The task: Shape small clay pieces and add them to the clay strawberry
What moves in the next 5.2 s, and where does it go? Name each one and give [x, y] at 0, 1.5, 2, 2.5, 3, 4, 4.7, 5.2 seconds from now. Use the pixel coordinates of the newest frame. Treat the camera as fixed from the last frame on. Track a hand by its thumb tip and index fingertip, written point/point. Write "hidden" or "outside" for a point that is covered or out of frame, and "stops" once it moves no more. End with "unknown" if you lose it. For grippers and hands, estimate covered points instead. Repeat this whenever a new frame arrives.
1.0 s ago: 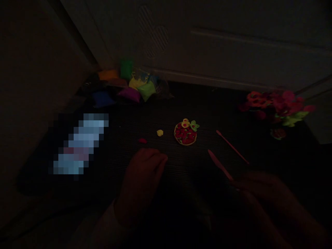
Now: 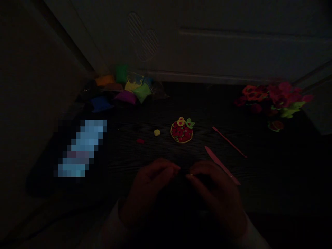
tiny pale clay strip: [191, 175] hidden hidden [182, 169] hidden hidden hidden hidden
left hand: [173, 169]/[179, 170] [171, 170]/[176, 173] [172, 171]/[178, 175] [153, 160]/[157, 162] stops
right hand: [189, 176]/[189, 175] [190, 175]/[181, 170] [182, 176]/[179, 174] [184, 185]/[181, 165] [184, 187]/[180, 171] [184, 192]/[178, 173] [184, 190]/[179, 175] [180, 195]/[176, 177]

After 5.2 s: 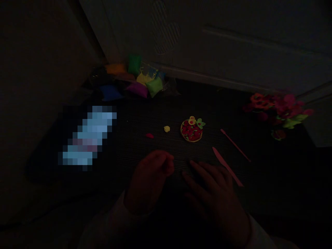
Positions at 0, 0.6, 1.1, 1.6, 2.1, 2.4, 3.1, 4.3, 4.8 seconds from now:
tiny pale clay strip: hidden [188, 166] hidden hidden hidden hidden [185, 165] [188, 166] [195, 165]
right hand: [187, 191]/[183, 174] [187, 188]/[186, 168] [185, 190]/[184, 169] [187, 188]/[184, 168] [193, 185]/[187, 167] [188, 186]/[186, 165] [197, 182]/[190, 166] [192, 181]/[187, 168] [205, 181]/[195, 168]

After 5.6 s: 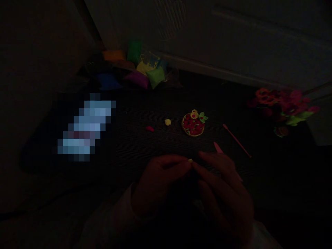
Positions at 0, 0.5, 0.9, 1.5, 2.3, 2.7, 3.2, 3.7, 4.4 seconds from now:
tiny pale clay strip: [190, 160] [196, 176] [199, 180] [198, 176] [197, 123] stops
left hand: [191, 163]/[192, 165] [197, 180]/[198, 179] [197, 187]/[200, 182] [196, 179]/[200, 180] [194, 132]/[195, 131] [193, 134]/[194, 134] [190, 133]/[191, 131] [187, 131]/[190, 132] [192, 133]/[193, 135]
right hand: [203, 183]/[192, 167] [201, 182]/[191, 170] [200, 184]/[192, 178] [201, 182]/[195, 175] [203, 131]/[203, 132] [201, 133]/[201, 134] [200, 134]/[200, 134] stops

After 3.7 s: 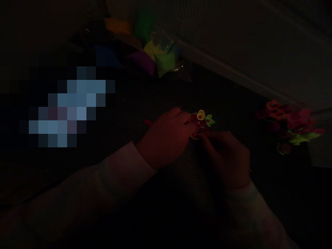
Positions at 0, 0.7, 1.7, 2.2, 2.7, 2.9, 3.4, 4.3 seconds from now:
small yellow clay lump: [170, 119] [170, 119] [170, 119] [170, 119] [170, 119] [170, 119] [169, 120] [171, 160]
left hand: [190, 132]/[193, 134] [195, 136]/[195, 138] [195, 136]/[192, 137] [194, 135]/[195, 136] [167, 111]/[170, 105] [146, 123]/[144, 112] [169, 121]/[168, 122] [147, 123]/[150, 124]
right hand: [202, 138]/[201, 137] [203, 137]/[201, 136] [199, 136]/[197, 136] [208, 138]/[203, 133] [220, 140]/[212, 132] [254, 160]/[241, 147] [229, 231]/[214, 212] [171, 160]/[168, 153]

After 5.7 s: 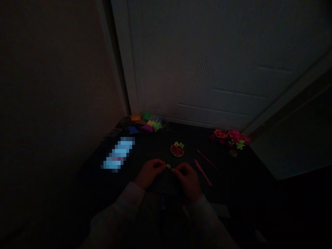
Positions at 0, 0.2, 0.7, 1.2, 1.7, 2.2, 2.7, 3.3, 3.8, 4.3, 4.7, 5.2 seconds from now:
small yellow clay lump: [169, 166] [168, 165] [168, 165] [150, 155] stops
left hand: [166, 165]/[166, 166] [162, 153]/[163, 153] [163, 155]/[164, 147] [154, 157]/[156, 154] [153, 153]/[165, 148] [141, 152]/[154, 145] [162, 161]/[165, 158] [173, 169]/[174, 171] [168, 167]/[168, 166] [163, 165]/[164, 165] stops
right hand: [173, 168]/[175, 171] [176, 165]/[173, 167] [179, 163]/[175, 161] [177, 163]/[173, 163] [164, 172]/[163, 173] [148, 199]/[150, 177] [171, 174]/[170, 175] [175, 172]/[171, 171] [176, 174]/[171, 173] [173, 188]/[171, 172] [174, 190]/[170, 172] [176, 190]/[171, 174]

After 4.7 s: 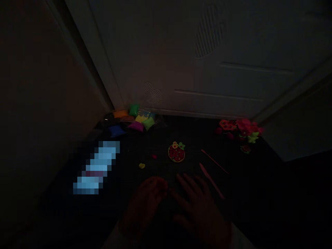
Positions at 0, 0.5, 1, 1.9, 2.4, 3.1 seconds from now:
right hand: [176, 213]/[169, 188] [178, 213]/[171, 189] [178, 210]/[173, 187] [177, 189]/[173, 189] [177, 194]/[174, 185] [178, 211]/[171, 188]

